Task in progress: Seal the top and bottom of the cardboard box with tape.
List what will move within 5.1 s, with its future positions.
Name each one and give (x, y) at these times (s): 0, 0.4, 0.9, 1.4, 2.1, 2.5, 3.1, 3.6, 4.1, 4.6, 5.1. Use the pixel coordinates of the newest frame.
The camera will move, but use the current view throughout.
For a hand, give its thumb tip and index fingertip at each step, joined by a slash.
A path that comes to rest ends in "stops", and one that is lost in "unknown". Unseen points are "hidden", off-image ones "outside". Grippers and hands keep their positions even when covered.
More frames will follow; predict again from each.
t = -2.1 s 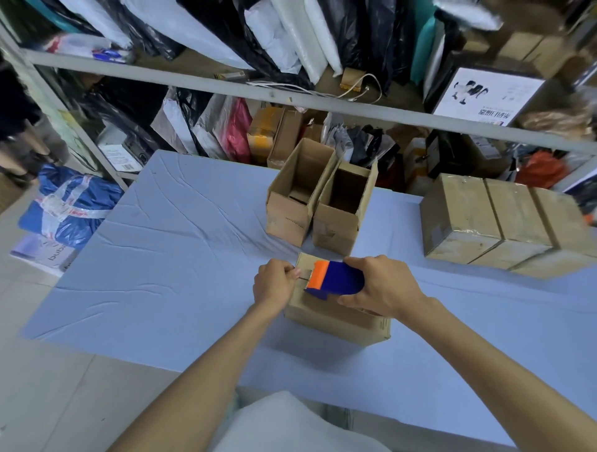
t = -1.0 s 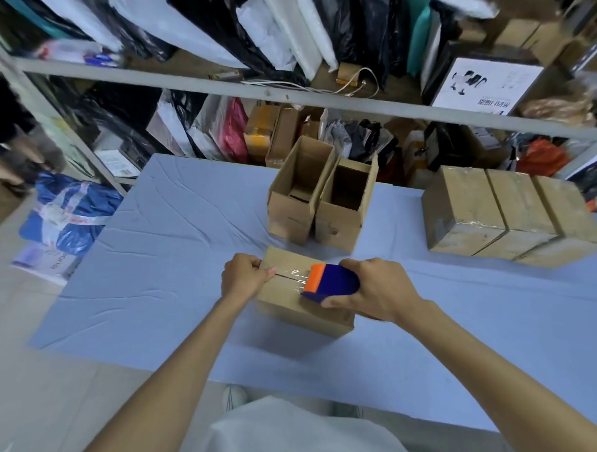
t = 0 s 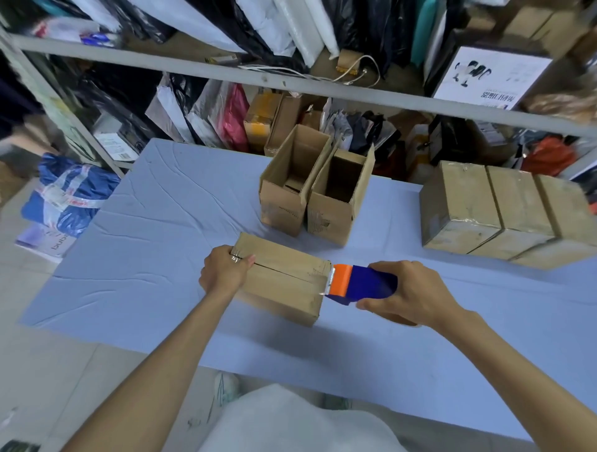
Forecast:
closed brown cardboard box: (280, 280) (279, 278) (284, 282) (274, 275) (272, 274) (272, 274) (273, 275) (277, 277) (276, 276) (276, 276) (276, 293)
orange and blue tape dispenser: (363, 284) (389, 297) (399, 295) (386, 297) (349, 288) (337, 308) (364, 293) (368, 308) stops
left hand: (253, 254)/(241, 255) (254, 254)/(240, 254) (303, 269)/(318, 267) (315, 282)/(320, 273) (324, 278)/(320, 273) (322, 280)/(320, 273) (303, 271)/(318, 269) (256, 252)/(231, 247) (255, 251)/(229, 254) (253, 252)/(231, 258) (248, 228)/(242, 226)
right hand: (355, 303)/(364, 267) (377, 313)/(385, 283) (386, 308)/(396, 279) (371, 310)/(381, 274) (334, 299)/(352, 272) (336, 310)/(346, 297) (357, 305)/(355, 285) (316, 269)/(318, 280) (302, 277)/(320, 282) (304, 270)/(324, 280) (317, 280)/(322, 289)

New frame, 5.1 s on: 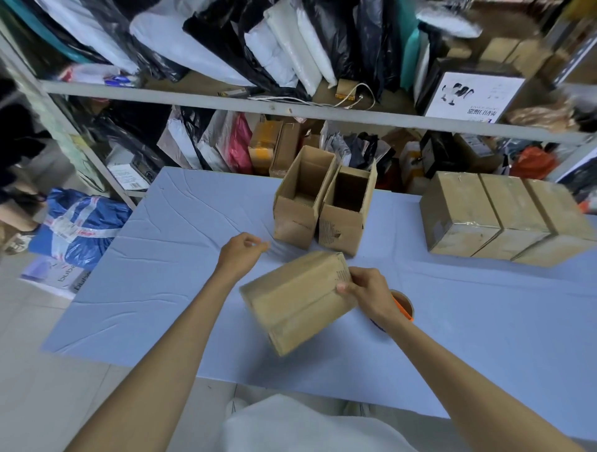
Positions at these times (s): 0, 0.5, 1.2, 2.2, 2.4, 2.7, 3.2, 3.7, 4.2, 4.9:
closed brown cardboard box: (298, 301) (309, 302) (310, 319) (292, 323) (292, 323) (292, 323) (292, 323) (292, 323) (296, 320) (295, 317)
orange and blue tape dispenser: (397, 308) (397, 308) (376, 294) (374, 258) (359, 268) (354, 269) (360, 267) (409, 282) (404, 276) (401, 277)
left hand: (269, 240)/(261, 240) (302, 293)/(282, 285) (332, 312)/(282, 269) (341, 264)/(351, 257) (329, 261)/(338, 258) (323, 261)/(324, 260) (318, 260)/(324, 264) (325, 270)/(322, 269) (328, 266)/(319, 261) (329, 266)/(321, 259)
right hand: (337, 285)/(343, 292) (344, 276)/(347, 270) (370, 307)/(391, 291) (382, 283)/(378, 258) (371, 287)/(365, 257) (343, 298)/(355, 265) (348, 294)/(357, 260) (401, 304)/(409, 281) (395, 297)/(405, 274) (393, 297)/(405, 277)

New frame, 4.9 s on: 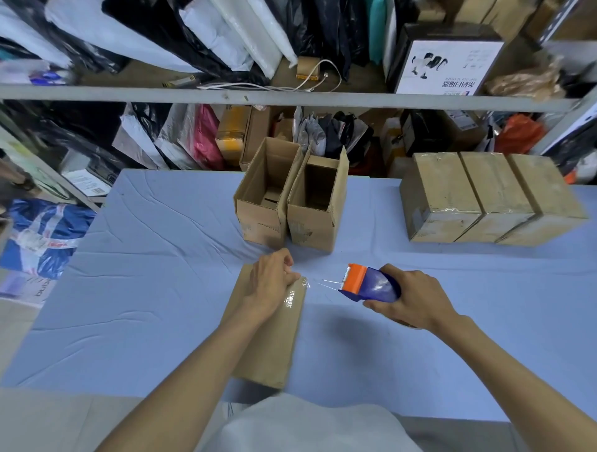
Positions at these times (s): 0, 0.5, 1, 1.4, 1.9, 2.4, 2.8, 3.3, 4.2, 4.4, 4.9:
closed brown cardboard box: (267, 328) (262, 329) (260, 329) (276, 325) (273, 330) (254, 319) stops
orange and blue tape dispenser: (370, 284) (367, 288) (366, 291) (369, 289) (337, 290) (311, 283) (312, 286) (355, 310) (316, 294) (316, 297) (367, 306)
left hand: (297, 272)/(289, 265) (297, 274)/(287, 264) (306, 280)/(260, 251) (303, 303)/(266, 255) (286, 296)/(274, 269) (298, 314)/(272, 261) (292, 307)/(271, 259) (292, 311)/(271, 260) (291, 309)/(265, 261) stops
right hand: (366, 303)/(379, 278) (363, 305)/(376, 276) (361, 307)/(374, 274) (361, 301)/(372, 266) (331, 302)/(343, 262) (306, 287)/(322, 256) (310, 295)/(325, 259) (350, 324)/(362, 291) (318, 302)/(331, 273) (321, 299)/(332, 275) (369, 315)/(372, 277)

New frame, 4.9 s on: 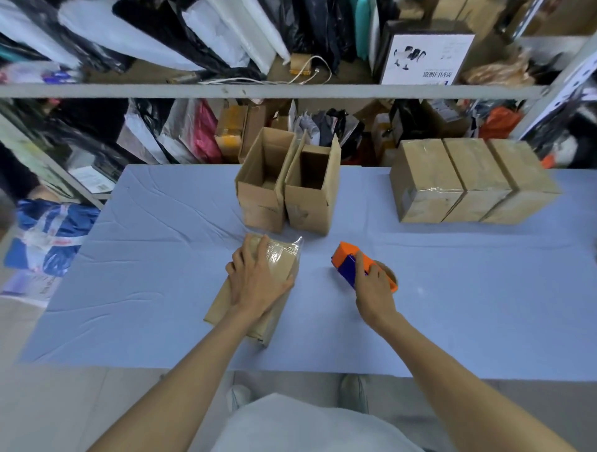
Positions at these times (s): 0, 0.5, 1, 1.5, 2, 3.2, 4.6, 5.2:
closed brown cardboard box: (256, 290) (257, 288) (282, 255) (290, 254) (296, 256) (297, 256) (301, 259) (302, 262)
orange and blue tape dispenser: (359, 267) (372, 283) (348, 279) stops
left hand: (292, 275)/(262, 237) (292, 265)/(259, 236) (265, 223)/(244, 205) (266, 237)/(262, 224) (280, 235)/(278, 232) (279, 228)/(279, 235) (283, 232)/(283, 224) (277, 228)/(276, 210)
right hand: (363, 285)/(364, 249) (338, 276)/(345, 255) (301, 222)/(311, 208) (306, 238)/(316, 218) (317, 245)/(322, 230) (322, 228)/(328, 234) (324, 228)/(328, 220) (319, 228)/(334, 223)

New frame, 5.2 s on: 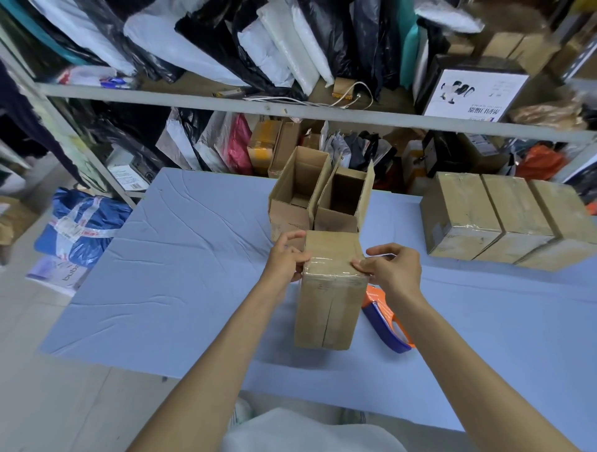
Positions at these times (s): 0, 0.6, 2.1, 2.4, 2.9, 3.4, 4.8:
closed brown cardboard box: (330, 290) (328, 297) (293, 288) stops
orange and blue tape dispenser: (386, 320) (386, 320) (389, 314) (378, 298) (355, 273) (337, 292) (400, 338)
left hand: (308, 251)/(308, 233) (290, 255)/(280, 238) (284, 300)/(263, 276) (283, 297)/(269, 263) (313, 278)/(327, 269) (307, 275)/(307, 274) (309, 321)/(284, 303)
right hand: (351, 257)/(366, 253) (349, 275)/(355, 266) (374, 332)/(397, 323) (383, 320)/(384, 302) (362, 293)/(360, 267) (333, 323)/(340, 276) (402, 362)/(404, 330)

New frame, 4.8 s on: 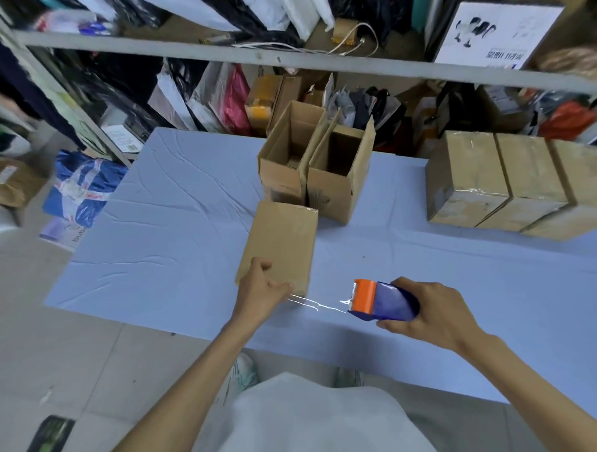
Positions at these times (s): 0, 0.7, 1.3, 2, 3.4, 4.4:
closed brown cardboard box: (280, 249) (279, 248) (278, 249) (280, 250) (275, 238) (290, 241)
orange and blue tape dispenser: (383, 301) (379, 299) (376, 300) (376, 299) (310, 271) (342, 280)
left hand: (293, 282)/(270, 265) (299, 286)/(267, 266) (300, 287)/(260, 258) (311, 270)/(266, 236) (286, 272)/(270, 213) (289, 272)/(263, 217)
right hand: (383, 324)/(389, 294) (374, 321)/(386, 295) (372, 321)/(383, 295) (369, 320)/(382, 289) (304, 289)/(319, 262) (338, 299)/(347, 270)

